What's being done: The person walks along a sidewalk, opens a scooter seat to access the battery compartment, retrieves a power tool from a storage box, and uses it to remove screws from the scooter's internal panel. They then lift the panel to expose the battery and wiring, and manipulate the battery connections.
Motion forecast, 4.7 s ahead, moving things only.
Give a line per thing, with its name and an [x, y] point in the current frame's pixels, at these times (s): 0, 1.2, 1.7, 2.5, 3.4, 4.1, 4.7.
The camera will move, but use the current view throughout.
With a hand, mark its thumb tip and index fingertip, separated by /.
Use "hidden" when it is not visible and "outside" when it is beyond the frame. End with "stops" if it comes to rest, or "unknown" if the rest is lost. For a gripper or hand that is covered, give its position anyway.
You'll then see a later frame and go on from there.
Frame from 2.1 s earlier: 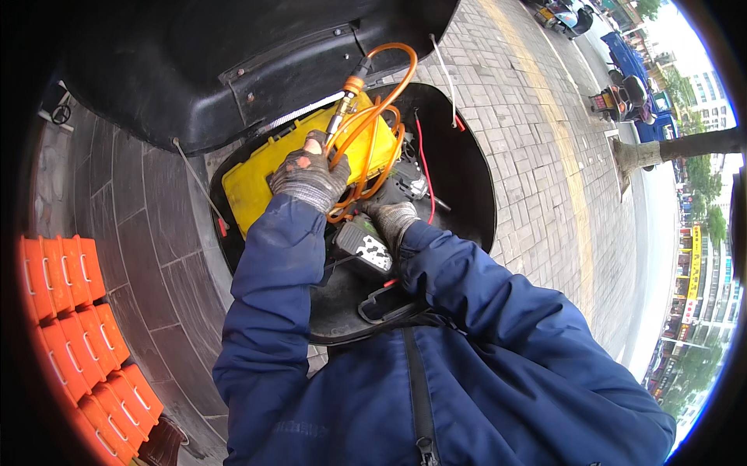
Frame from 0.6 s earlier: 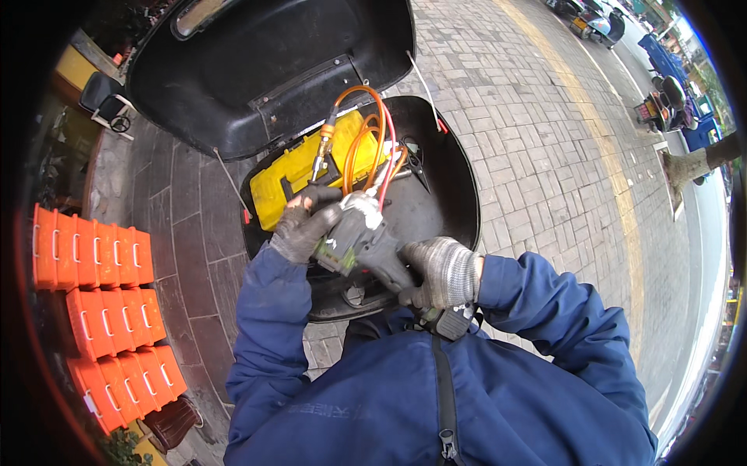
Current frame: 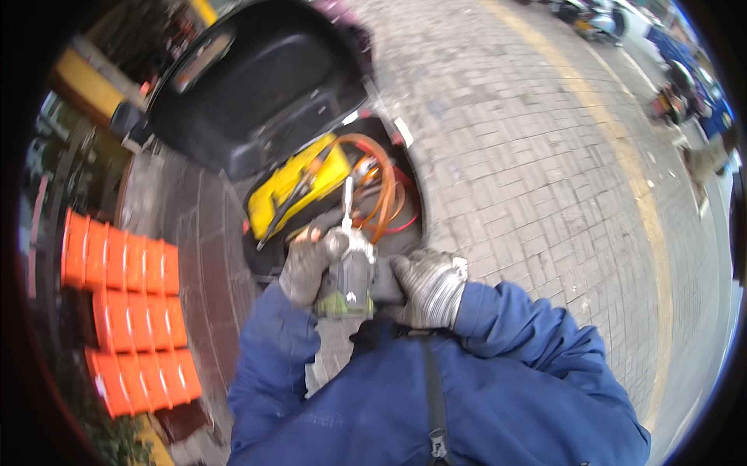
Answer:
cordless impact wrench: [350, 277] [622, 276] [641, 259] [594, 215] [590, 177] [607, 122] [615, 89]
black storage box lid: [259, 87] hidden hidden [177, 133] hidden hidden hidden
left hand: [339, 251]/[342, 222] [634, 213]/[624, 212] [647, 205]/[640, 195] [262, 71]/[249, 75] [223, 255]/[219, 271] [452, 49]/[448, 49] [547, 45]/[545, 44]
right hand: [394, 311]/[398, 271] [595, 277]/[626, 254] [626, 267]/[636, 247] [589, 223]/[580, 213] [587, 178]/[580, 176] [602, 120]/[599, 123] [610, 86]/[606, 88]

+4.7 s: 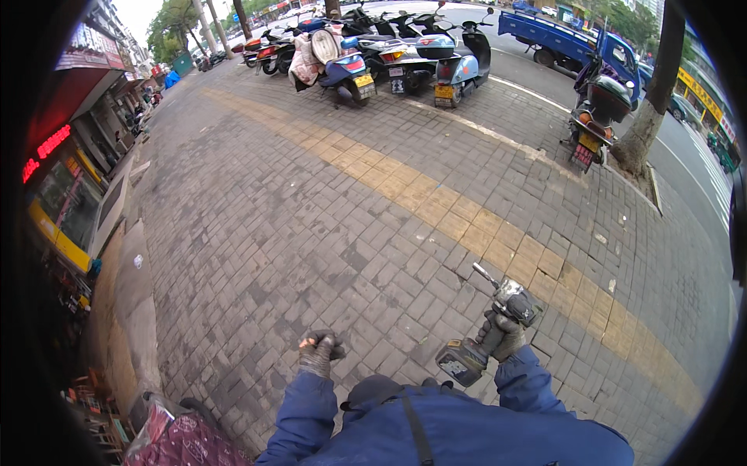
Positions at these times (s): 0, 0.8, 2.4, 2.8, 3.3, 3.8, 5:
cordless impact wrench: [509, 310] [388, 142] [318, 74] [320, 70] [322, 60] [330, 53] [340, 51]
left hand: [331, 339]/[328, 335] [364, 150]/[373, 154] [300, 74]/[304, 74] [310, 71]/[311, 72] [314, 60]/[317, 60] [327, 55]/[328, 55] [342, 56]/[344, 55]
right hand: [498, 319]/[489, 315] [379, 151]/[374, 149] [317, 77]/[314, 76] [319, 71]/[317, 72] [322, 60]/[320, 61] [325, 53]/[325, 52] [336, 49]/[339, 51]

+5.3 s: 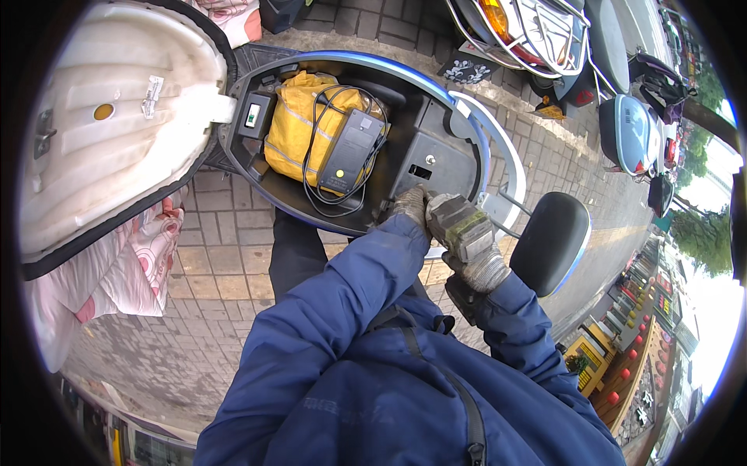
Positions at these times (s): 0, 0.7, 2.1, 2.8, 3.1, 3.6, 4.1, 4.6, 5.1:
cordless impact wrench: [460, 228] [464, 252] [467, 196] [474, 210] [471, 221] [472, 226] [438, 174] [315, 113] [319, 91]
left hand: [422, 188]/[435, 193] [414, 189]/[424, 194] [438, 163]/[445, 164] [427, 159]/[437, 161] [421, 162]/[435, 163] [429, 169]/[444, 169] [371, 119]/[390, 121] [278, 91]/[293, 88] [327, 90]/[322, 82]
right hand: [464, 236]/[457, 216] [452, 274]/[448, 252] [452, 228]/[452, 204] [469, 225]/[465, 200] [473, 225]/[468, 205] [471, 232]/[467, 213] [441, 195]/[423, 168] [338, 126]/[333, 99] [320, 107]/[314, 86]

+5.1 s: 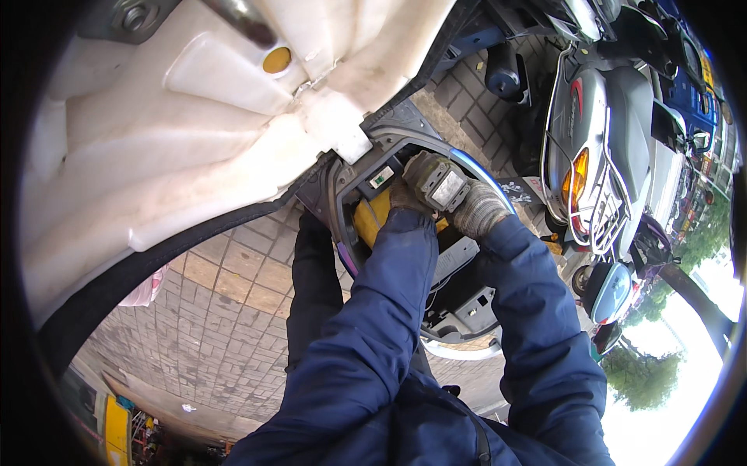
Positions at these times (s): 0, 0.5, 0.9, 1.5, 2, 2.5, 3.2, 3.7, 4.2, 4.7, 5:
cordless impact wrench: [437, 182] [437, 167] [434, 160] [446, 166] [440, 167] [444, 169] [424, 234] [393, 220] [384, 210] [387, 221] [395, 246]
left hand: [439, 181]/[434, 166] [405, 160]/[424, 146] [458, 206]/[450, 194] [461, 255]/[453, 237] [453, 251]/[447, 234] [409, 173]/[420, 163] [386, 206]/[399, 198] [405, 211]/[392, 197] [402, 212]/[386, 193] [404, 219]/[390, 200] [360, 227]/[380, 215]
right hand: [441, 207]/[441, 179] [438, 190]/[432, 168] [437, 194]/[436, 172] [443, 193]/[441, 174] [438, 193]/[435, 183] [447, 194]/[443, 184] [440, 246]/[439, 220] [411, 242]/[411, 208] [403, 236]/[401, 199] [407, 247]/[406, 204] [416, 269]/[422, 233]

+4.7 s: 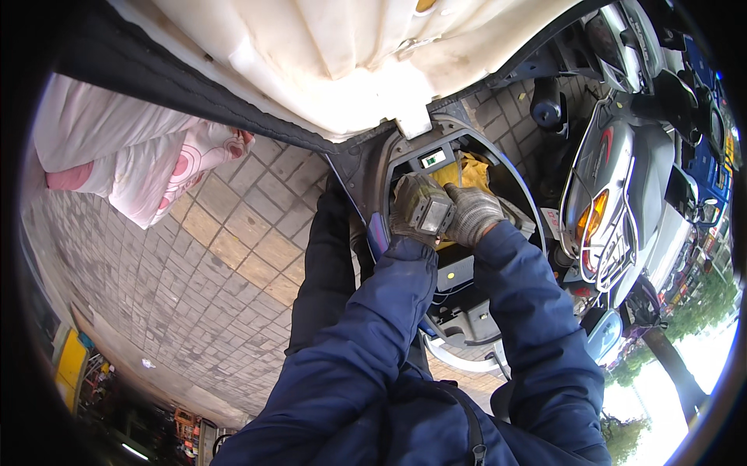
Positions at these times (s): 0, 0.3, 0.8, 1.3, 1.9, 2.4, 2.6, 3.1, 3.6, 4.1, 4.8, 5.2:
cordless impact wrench: [423, 207] [434, 227] [292, 361] [271, 214] [283, 163] [533, 212] stops
scooter seat with attached storage bucket: [441, 172] [441, 172] [441, 172] [441, 172] [441, 172] [441, 172] [456, 235] [480, 226] [482, 218] [505, 262] [524, 301] [521, 322]
left hand: [437, 211]/[427, 190] [404, 200]/[425, 194] [280, 377]/[284, 309] [287, 220]/[276, 206] [281, 165]/[276, 156] [266, 185]/[257, 175] [294, 197]/[294, 179] outside outside [509, 37]/[528, 40] [569, 436]/[614, 400] [575, 434]/[615, 396]
right hand: [443, 232]/[449, 192] [452, 252]/[464, 218] [331, 357]/[334, 319] [359, 341]/[370, 326] [372, 325]/[384, 318] [456, 357]/[466, 351] [496, 338]/[507, 340] [503, 336]/[509, 339] [504, 334]/[510, 333] [511, 344]/[515, 345] [529, 366]/[530, 367] [529, 358]/[530, 359]

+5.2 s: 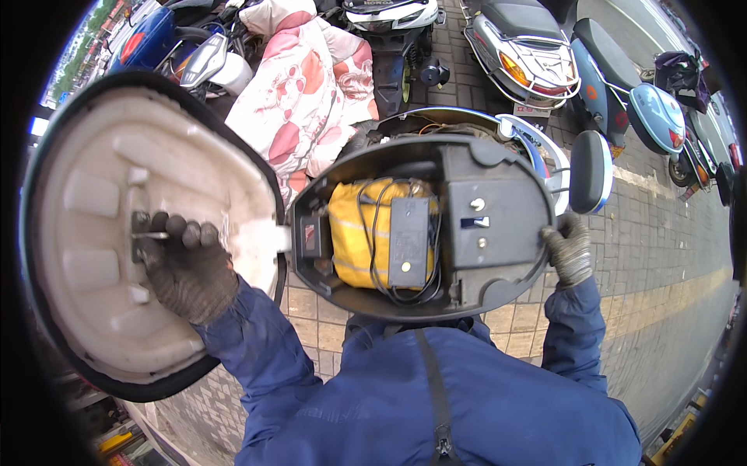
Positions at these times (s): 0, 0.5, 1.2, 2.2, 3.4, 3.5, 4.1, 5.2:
scooter seat with attached storage bucket: [368, 233] [397, 190] [362, 241] [427, 173] [485, 114] stops
left hand: [147, 245]/[155, 212] [200, 138]/[225, 129] [275, 293]/[270, 278] [476, 307]/[471, 305] [551, 145]/[544, 144] [547, 142]/[540, 140] [464, 18]/[449, 21] [455, 30]/[448, 29]
right hand: [546, 227]/[551, 227] [537, 201]/[536, 200] [445, 262]/[449, 264] [448, 192]/[434, 218] [633, 140]/[629, 151] [639, 137]/[636, 149] [638, 96]/[647, 105] [634, 97]/[639, 99]

